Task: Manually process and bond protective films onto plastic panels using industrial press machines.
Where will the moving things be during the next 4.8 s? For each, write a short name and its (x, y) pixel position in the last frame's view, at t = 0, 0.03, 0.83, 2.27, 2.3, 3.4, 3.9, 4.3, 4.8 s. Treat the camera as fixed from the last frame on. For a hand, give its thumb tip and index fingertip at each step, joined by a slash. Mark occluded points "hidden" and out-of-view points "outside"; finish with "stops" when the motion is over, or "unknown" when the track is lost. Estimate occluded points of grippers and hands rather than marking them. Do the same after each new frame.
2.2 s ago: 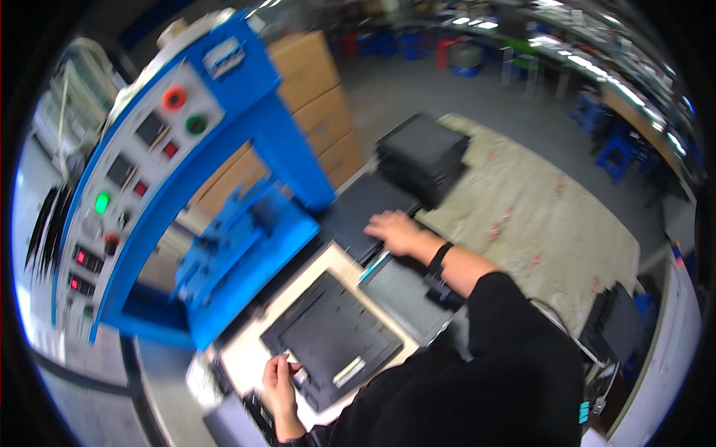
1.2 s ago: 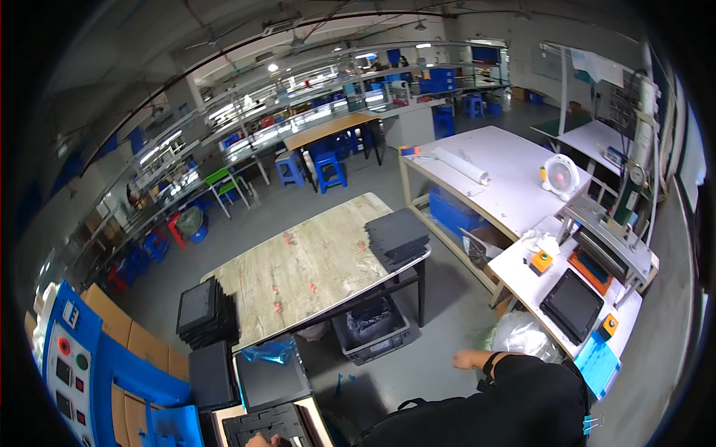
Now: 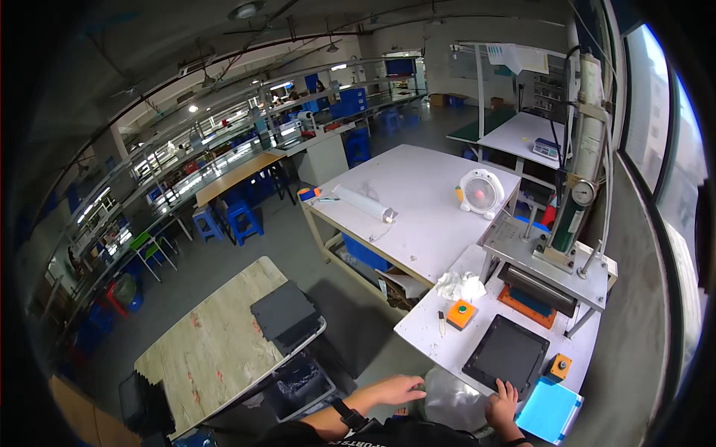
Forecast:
blue protective film sheet: (548, 410) (548, 410) (548, 410) (555, 405) (555, 405) (594, 370) (518, 332) (499, 355) (493, 354)
left hand: (424, 394)/(421, 382) (423, 392)/(420, 381) (432, 377)/(430, 371) (453, 371)/(449, 366) (453, 372)/(450, 366) (449, 373)/(445, 369) (467, 307)/(480, 332) (480, 336)/(478, 354) (486, 339)/(482, 349)
right hand: (489, 405)/(490, 400) (490, 404)/(492, 399) (540, 413)/(561, 404) (555, 409)/(555, 414) (554, 409)/(554, 413) (606, 379)/(600, 385) (533, 366)/(525, 354) (507, 359)/(502, 343) (497, 356)/(492, 337)

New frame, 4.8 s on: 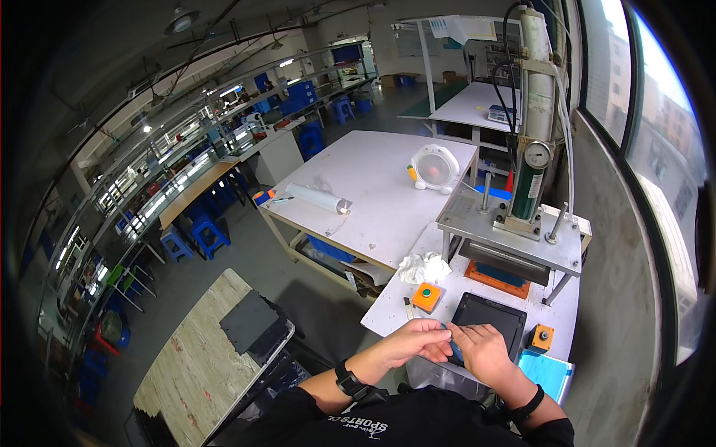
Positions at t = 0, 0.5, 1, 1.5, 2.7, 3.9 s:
blue protective film sheet: (455, 348) (409, 319) (422, 316) (450, 310) (483, 334) (485, 336)
clear backing liner: hidden hidden (437, 319) (383, 302) hidden hidden
left hand: (448, 330)/(446, 340) (451, 347)/(447, 347) (435, 337)/(424, 346) (345, 299)/(345, 306) (428, 359)/(421, 356) (434, 381)/(429, 383)
right hand: (463, 346)/(453, 327) (446, 344)/(446, 328) (453, 325)/(452, 331) (488, 297)/(486, 303) (508, 357)/(504, 359) (510, 367)/(514, 372)

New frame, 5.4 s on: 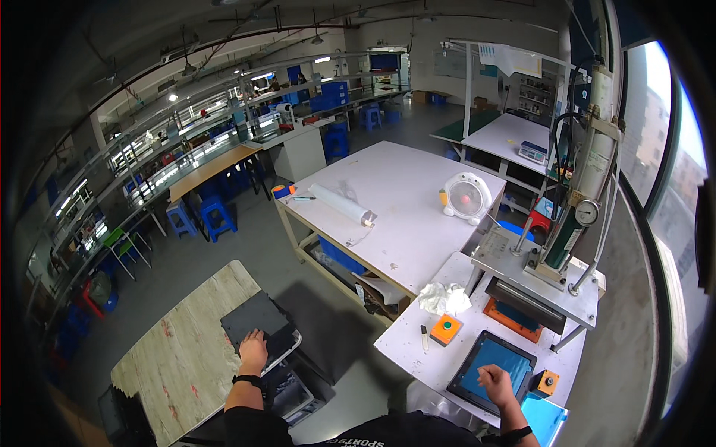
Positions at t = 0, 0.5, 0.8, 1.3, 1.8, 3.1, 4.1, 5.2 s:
thin dark gray plastic panel: (254, 321) (240, 274) (253, 269) (255, 319) (223, 268) (483, 375) (494, 372) (490, 373)
left hand: (264, 342)/(261, 329) (233, 281)/(233, 272) (249, 285)/(250, 283) (266, 336)/(266, 333) (220, 280)/(220, 271) (445, 375)/(443, 372) (461, 370)/(460, 367) (458, 375)/(457, 368)
right hand: (481, 372)/(479, 374) (491, 373)/(488, 375) (494, 372)/(492, 373) (487, 383)/(487, 384) (483, 379)/(484, 378) (502, 398)/(504, 397) (509, 395)/(513, 394) (472, 375)/(486, 354)

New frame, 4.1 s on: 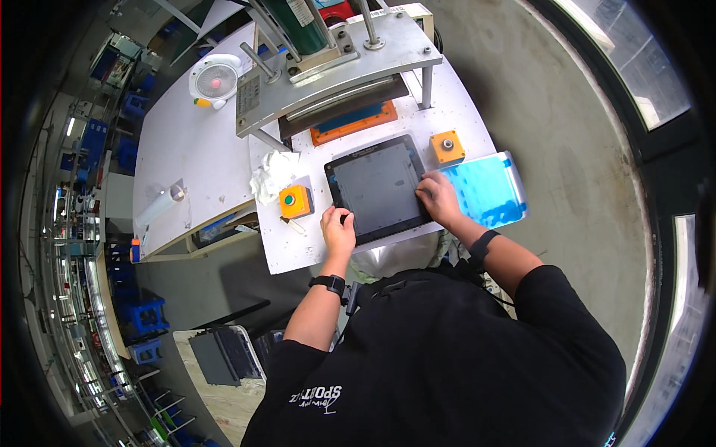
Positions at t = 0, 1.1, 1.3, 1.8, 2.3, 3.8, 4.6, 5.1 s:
thin dark gray plastic panel: (378, 188) (376, 194) (375, 195) (376, 191) (362, 190) (369, 185) (519, 200) (527, 192)
left hand: (350, 215)/(346, 214) (351, 224)/(344, 219) (351, 225)/(345, 221) (349, 218)/(345, 214) (343, 209)/(343, 202) (318, 234)/(304, 213) (341, 131)/(342, 129) (339, 128)/(342, 127)
right hand: (418, 192)/(421, 188) (361, 213)/(353, 181) (361, 215)/(353, 183) (361, 212)/(357, 182) (391, 218)/(378, 197) (406, 177)/(393, 169) (545, 211)/(540, 204) (554, 203)/(548, 199)

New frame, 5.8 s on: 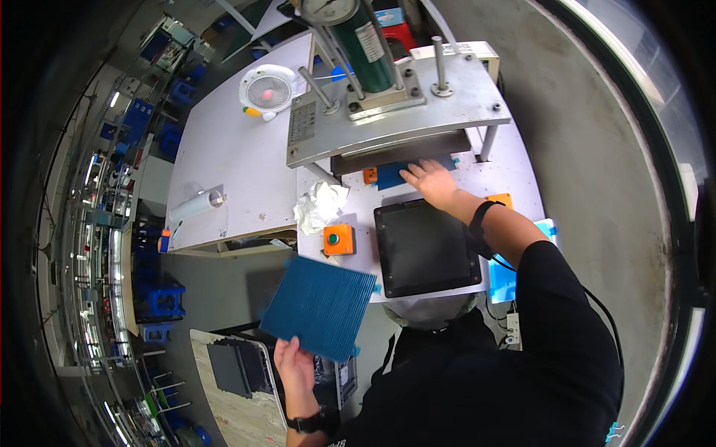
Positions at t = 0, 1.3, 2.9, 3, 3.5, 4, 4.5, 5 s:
ribbed panel covered in blue film: (318, 307) (297, 329) outside outside outside outside outside outside
left hand: (294, 338)/(291, 323) (278, 366)/(273, 354) outside outside outside outside outside outside
right hand: (420, 182)/(406, 169) (477, 204)/(481, 189) outside outside outside outside outside outside

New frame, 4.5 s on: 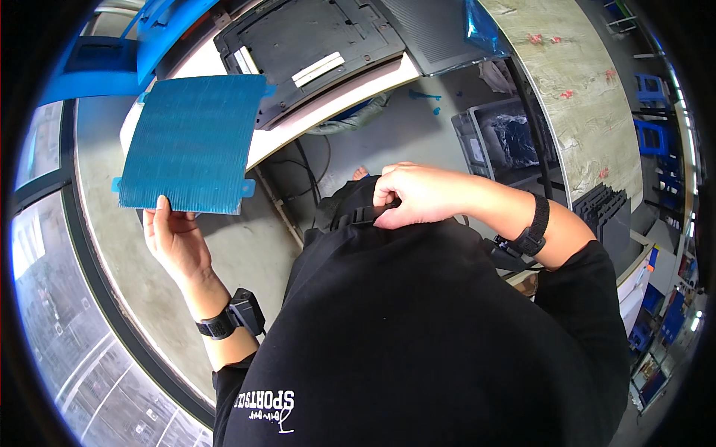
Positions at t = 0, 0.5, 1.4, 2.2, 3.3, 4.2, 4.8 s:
ribbed panel covered in blue film: (191, 143) (180, 145) (297, 73) (274, 57) (325, 71) stops
dark plastic cover with vent slots: (150, 179) (150, 179) (150, 179) (150, 179) (144, 188) (151, 63) outside
left hand: (158, 200)/(157, 187) (150, 189)/(150, 183) (246, 79)/(247, 71) (196, 63)/(204, 57) (176, 168)/(160, 173) (137, 130)/(144, 116) (194, 39)/(192, 38)
right hand: (384, 226)/(389, 209) (345, 216)/(356, 195) (363, 12)/(361, 5) outside (384, 16)/(381, 10) (212, 49)/(175, 45) outside

